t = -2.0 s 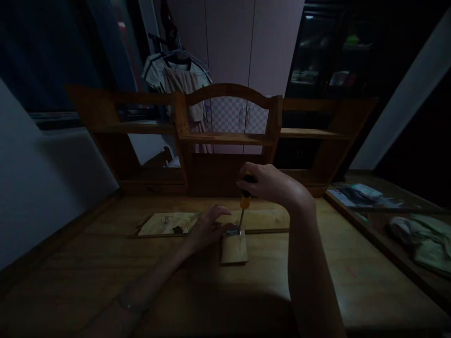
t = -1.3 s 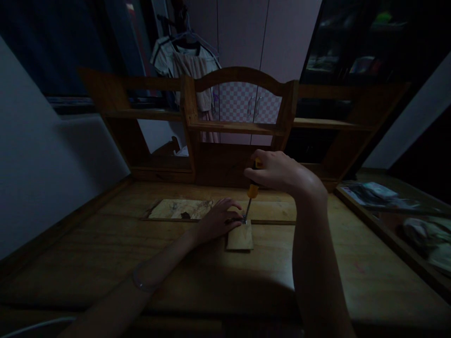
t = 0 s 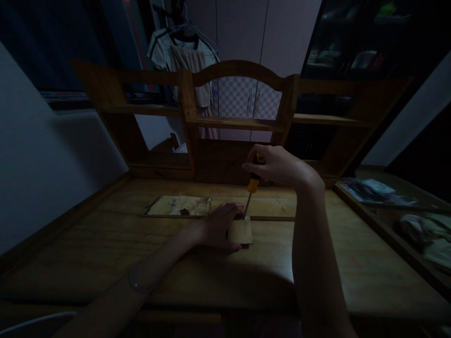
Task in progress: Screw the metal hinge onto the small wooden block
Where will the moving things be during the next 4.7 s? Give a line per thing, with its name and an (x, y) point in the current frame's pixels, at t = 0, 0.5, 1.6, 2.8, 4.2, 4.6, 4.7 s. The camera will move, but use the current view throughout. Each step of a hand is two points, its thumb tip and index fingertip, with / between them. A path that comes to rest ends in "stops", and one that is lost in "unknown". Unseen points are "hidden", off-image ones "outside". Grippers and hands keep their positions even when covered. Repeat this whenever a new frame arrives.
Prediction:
left hand: (240, 250)/(246, 216) (241, 243)/(240, 228) (241, 242)/(245, 240) (236, 232)/(239, 234) (236, 231)/(236, 232) (234, 224)/(242, 221) (233, 224)/(242, 220)

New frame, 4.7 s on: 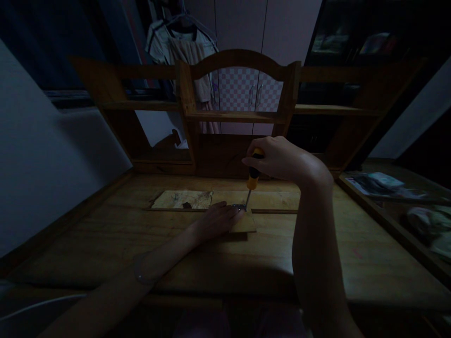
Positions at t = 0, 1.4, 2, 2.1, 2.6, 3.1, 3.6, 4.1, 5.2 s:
yellow and black screwdriver: (252, 181) (240, 175) (241, 176) (240, 176) (240, 175) (238, 173) (238, 176) (239, 177) (292, 113)
left hand: (234, 217)/(242, 213) (235, 218)/(245, 212) (235, 218)/(245, 212) (235, 218)/(244, 212) (234, 218)/(245, 212) (233, 218)/(245, 213) (233, 219)/(245, 212) (234, 219)/(244, 212) (225, 217)/(230, 191)
right hand: (245, 160)/(249, 160) (235, 153)/(238, 155) (236, 153)/(239, 155) (236, 153)/(239, 155) (231, 152)/(242, 153) (232, 152)/(241, 147) (235, 156)/(239, 155) (233, 159)/(238, 158) (340, 59)/(344, 61)

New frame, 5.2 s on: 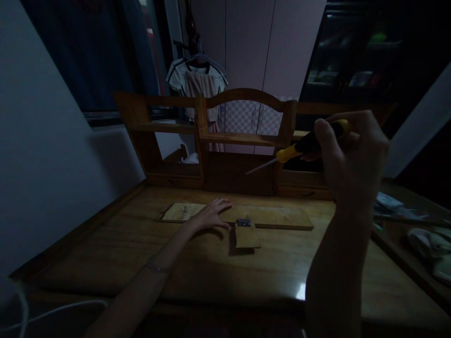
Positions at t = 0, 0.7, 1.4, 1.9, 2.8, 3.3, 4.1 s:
yellow and black screwdriver: (290, 152) (317, 245) (300, 242) (296, 245) hidden hidden hidden
small wooden block with metal hinge: (247, 237) (244, 222) (242, 210) (242, 210) (244, 237) (242, 231) (244, 207)
right hand: (320, 122)/(324, 120) (335, 256)/(322, 248) (309, 259)/(308, 246) (282, 213)/(281, 202) (259, 230)/(250, 211) (256, 228)/(246, 218) (252, 214)/(252, 207)

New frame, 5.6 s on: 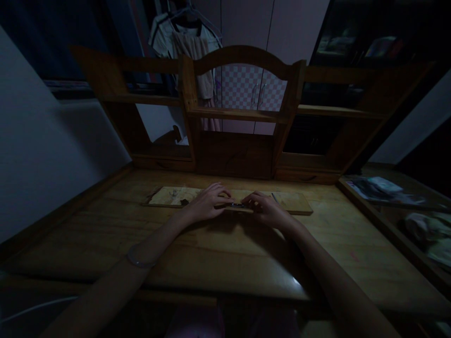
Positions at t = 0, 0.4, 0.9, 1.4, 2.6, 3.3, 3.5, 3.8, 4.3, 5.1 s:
small wooden block with metal hinge: (239, 208) (239, 194) (239, 194) (240, 202) (238, 199) (238, 192) (238, 192) (238, 193) (239, 219) (240, 197)
left hand: (228, 209)/(235, 204) (234, 199)/(229, 203) (234, 200)/(229, 202) (233, 209)/(229, 206) (233, 205)/(233, 201) (235, 198)/(229, 190) (235, 198)/(229, 190) (235, 200)/(228, 193) (230, 213)/(241, 196) (234, 205)/(229, 207)
right hand: (251, 212)/(244, 206) (245, 204)/(249, 204) (245, 203)/(248, 203) (247, 209)/(249, 206) (247, 207)/(245, 207) (245, 200)/(247, 197) (245, 200)/(247, 201) (245, 203)/(250, 201) (252, 217)/(245, 202) (248, 208)/(246, 205)

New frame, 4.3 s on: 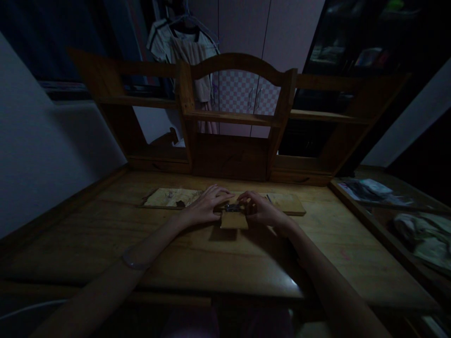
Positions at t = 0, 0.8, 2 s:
small wooden block with metal hinge: (234, 220) (235, 198) (236, 201)
left hand: (226, 214)/(236, 197) (229, 207)/(224, 208) (228, 207)/(225, 206)
right hand: (247, 218)/(240, 203) (243, 209)/(241, 206) (244, 211)/(245, 204)

